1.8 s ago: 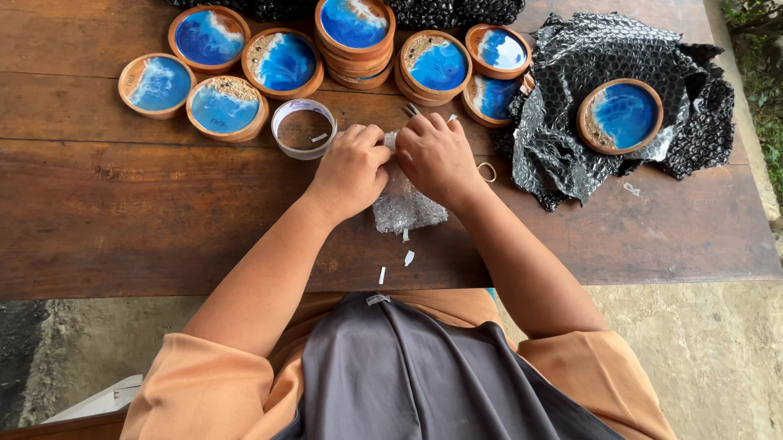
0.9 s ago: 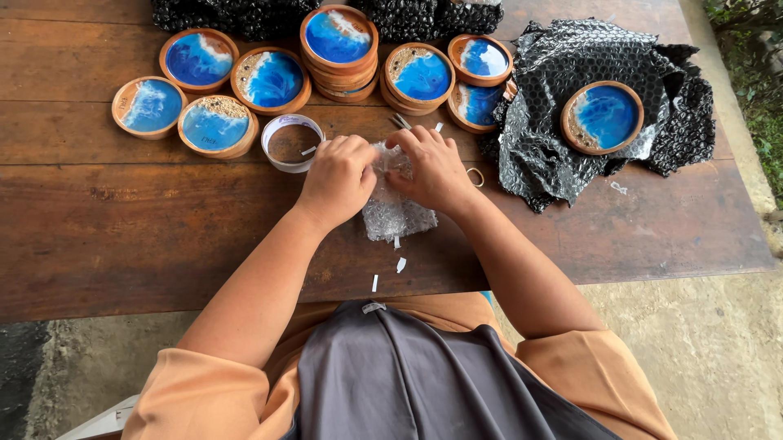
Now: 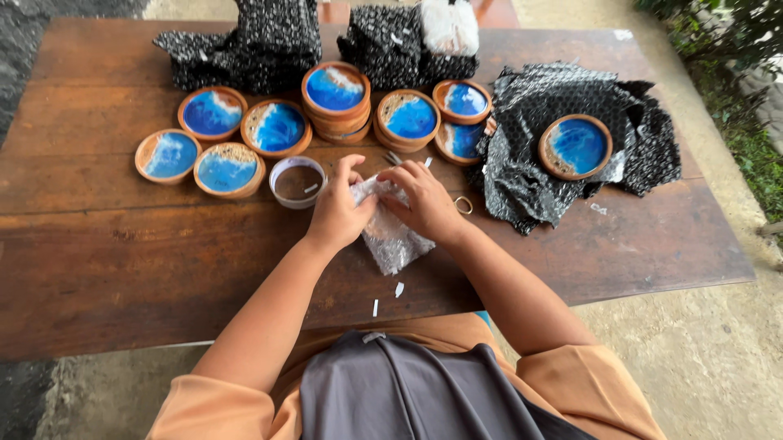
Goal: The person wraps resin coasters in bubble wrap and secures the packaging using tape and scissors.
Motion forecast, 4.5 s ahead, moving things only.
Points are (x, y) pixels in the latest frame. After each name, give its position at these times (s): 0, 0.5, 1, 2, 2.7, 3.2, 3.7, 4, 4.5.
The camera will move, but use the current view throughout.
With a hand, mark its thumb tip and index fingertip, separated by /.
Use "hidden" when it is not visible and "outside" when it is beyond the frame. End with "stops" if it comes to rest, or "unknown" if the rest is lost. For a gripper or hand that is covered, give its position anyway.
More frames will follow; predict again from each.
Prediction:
coaster wrapped in clear bubble wrap: (391, 227) (368, 174) (397, 172) (386, 207) (390, 203) (394, 206) (392, 209) (386, 211) (389, 217)
left hand: (374, 201)/(361, 162) (334, 164)/(306, 142) (365, 172)/(332, 155) (371, 180)/(365, 188) (385, 186)/(384, 185) (386, 190)/(389, 179) (387, 192)/(383, 178) (381, 185)/(379, 170) (370, 198)/(377, 194)
right hand: (381, 200)/(381, 180) (426, 160)/(419, 135) (364, 206)/(362, 191) (389, 188)/(395, 199) (383, 198)/(391, 171) (388, 189)/(395, 178) (388, 185)/(397, 179) (391, 188)/(391, 179) (391, 191)/(399, 197)

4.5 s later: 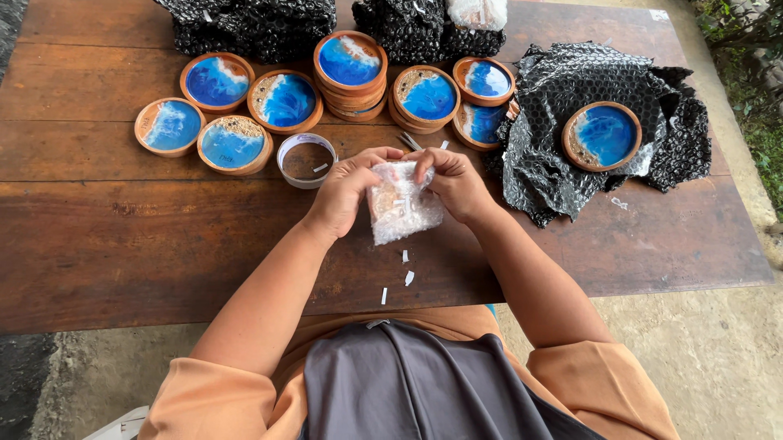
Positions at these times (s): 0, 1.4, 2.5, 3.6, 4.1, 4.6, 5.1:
coaster wrapped in clear bubble wrap: (404, 202) (400, 185) (390, 190) (401, 190) stops
white tape roll: (306, 160) (306, 160) (308, 155) (371, 148) (369, 154) (363, 149) (373, 152)
gold-handled scissors: (412, 144) (412, 144) (412, 144) (438, 172) (437, 170) (432, 139) (399, 138)
left hand: (385, 181)/(393, 177) (376, 170)/(368, 138) (338, 184)/(329, 171) (386, 174)/(376, 169) (384, 169)/(372, 166) (378, 162)/(370, 162) (387, 174)/(379, 162)
right hand: (406, 175)/(414, 181) (413, 164)/(413, 152) (399, 193)/(398, 179) (460, 206)/(467, 186) (452, 198)/(461, 189) (457, 181)/(460, 159) (401, 185)/(400, 148)

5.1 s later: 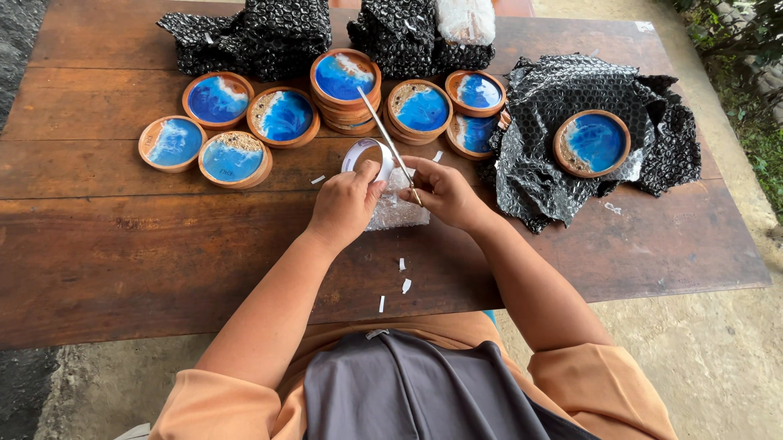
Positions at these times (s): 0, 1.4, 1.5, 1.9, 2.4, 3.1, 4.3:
white tape roll: (367, 163) (358, 159) (353, 155) (354, 159) (357, 162) (358, 164) (319, 152)
gold-handled scissors: (394, 149) (405, 149) (405, 148) (398, 161) (395, 164) (396, 164) (411, 134)
left hand: (384, 184)/(377, 174) (360, 162)/(359, 146) (356, 156)/(353, 142) (352, 155)/(349, 139) (356, 157)/(354, 142) (356, 157)/(356, 141) (349, 166)/(347, 146)
right hand: (399, 196)/(397, 160) (407, 203)/(421, 176) (409, 201)/(425, 175) (408, 215)/(420, 181) (410, 216)/(418, 182) (414, 210)/(423, 184) (438, 185)/(442, 162)

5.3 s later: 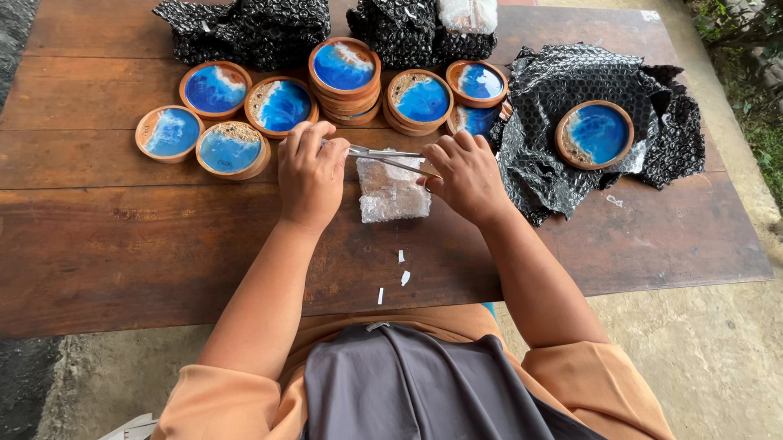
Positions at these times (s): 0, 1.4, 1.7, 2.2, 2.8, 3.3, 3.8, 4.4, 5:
gold-handled scissors: (391, 159) (430, 168) (422, 160) (389, 145) stops
left hand: (345, 147)/(343, 148) (354, 152)/(356, 154) (366, 161)/(369, 165) (385, 173)/(388, 170) (383, 180)/(388, 144) (385, 182)/(382, 180) (380, 190)/(385, 187) (377, 192)/(378, 190) (380, 193)/(384, 189)
right hand: (428, 182)/(427, 154) (465, 190)/(469, 185) (441, 170)/(448, 168) (400, 173)/(402, 175) (409, 176)/(403, 120) (411, 177)/(395, 136) (411, 175)/(399, 179) (397, 173)/(400, 175) (400, 173)/(401, 171)

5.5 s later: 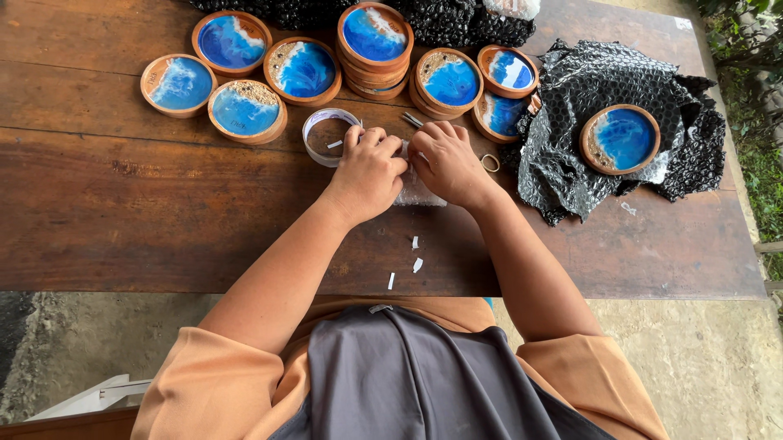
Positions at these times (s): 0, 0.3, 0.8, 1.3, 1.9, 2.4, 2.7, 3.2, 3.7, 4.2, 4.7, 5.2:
coaster wrapped in clear bubble wrap: (410, 178) (412, 176) (416, 174) (413, 175) (409, 176) (410, 177) (410, 178) (415, 179) (426, 179) (420, 158) (429, 118) outside
left hand: (396, 176)/(398, 174) (396, 176)/(397, 175) (395, 176)/(396, 175) (395, 176)/(399, 174) (395, 172)/(395, 169) (395, 178)/(395, 175) (395, 181)/(394, 177) (415, 217)/(404, 174) (423, 214)/(408, 173) (425, 200)/(404, 157) (413, 150)/(395, 106) (407, 140)/(368, 89)
right hand: (415, 161)/(421, 157) (415, 161)/(420, 156) (413, 163)/(413, 142) (413, 167)/(414, 143) (417, 165)/(418, 144) (411, 164)/(412, 140) (409, 167)/(417, 146) (415, 150)/(414, 150) (409, 153)/(414, 141) (439, 152)/(436, 137) (437, 131)/(444, 108) outside

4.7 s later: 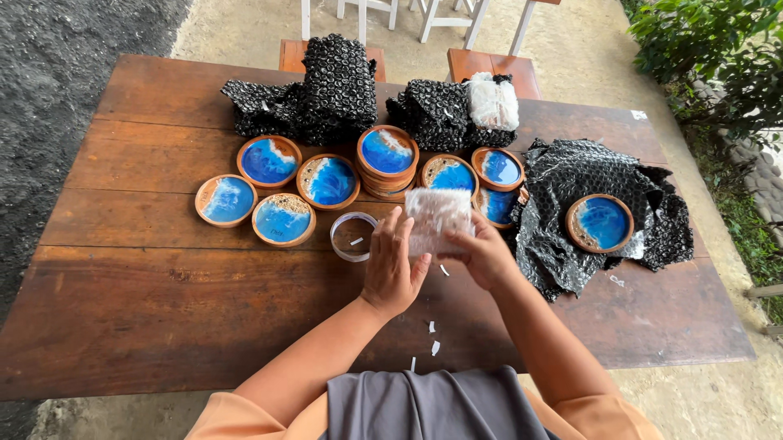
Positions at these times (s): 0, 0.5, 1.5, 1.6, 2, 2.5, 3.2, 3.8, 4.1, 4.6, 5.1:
coaster wrapped in clear bubble wrap: (438, 221) (379, 116) (350, 66) stops
blue resin wooden coaster: (599, 224) (599, 224) (599, 224) (599, 224) (599, 224) (599, 212) (660, 240) (654, 239) (647, 230) (634, 221) (649, 213)
black bubble wrap sheet: (579, 214) (579, 214) (579, 214) (579, 214) (579, 214) (578, 198) (574, 211) (584, 212) (578, 204) (520, 212) (469, 182)
left hand: (429, 255)/(412, 220) (422, 245)/(391, 211) (424, 239)/(413, 208) (424, 244)/(422, 221) (445, 250)/(448, 244) (543, 199)/(545, 200) (552, 166)/(548, 159) (552, 172)/(552, 173) (537, 176)/(542, 174) (481, 152)/(482, 148) (416, 133)/(418, 127)
right hand: (445, 232)/(449, 211) (393, 127)/(399, 109) (404, 187)/(403, 165) (423, 209)/(422, 189) (575, 197)/(606, 176) (600, 205)/(625, 208) (668, 250)/(658, 250) (656, 251)/(636, 244) (662, 243)/(648, 247) (655, 234)/(647, 233) (676, 223)/(673, 221)

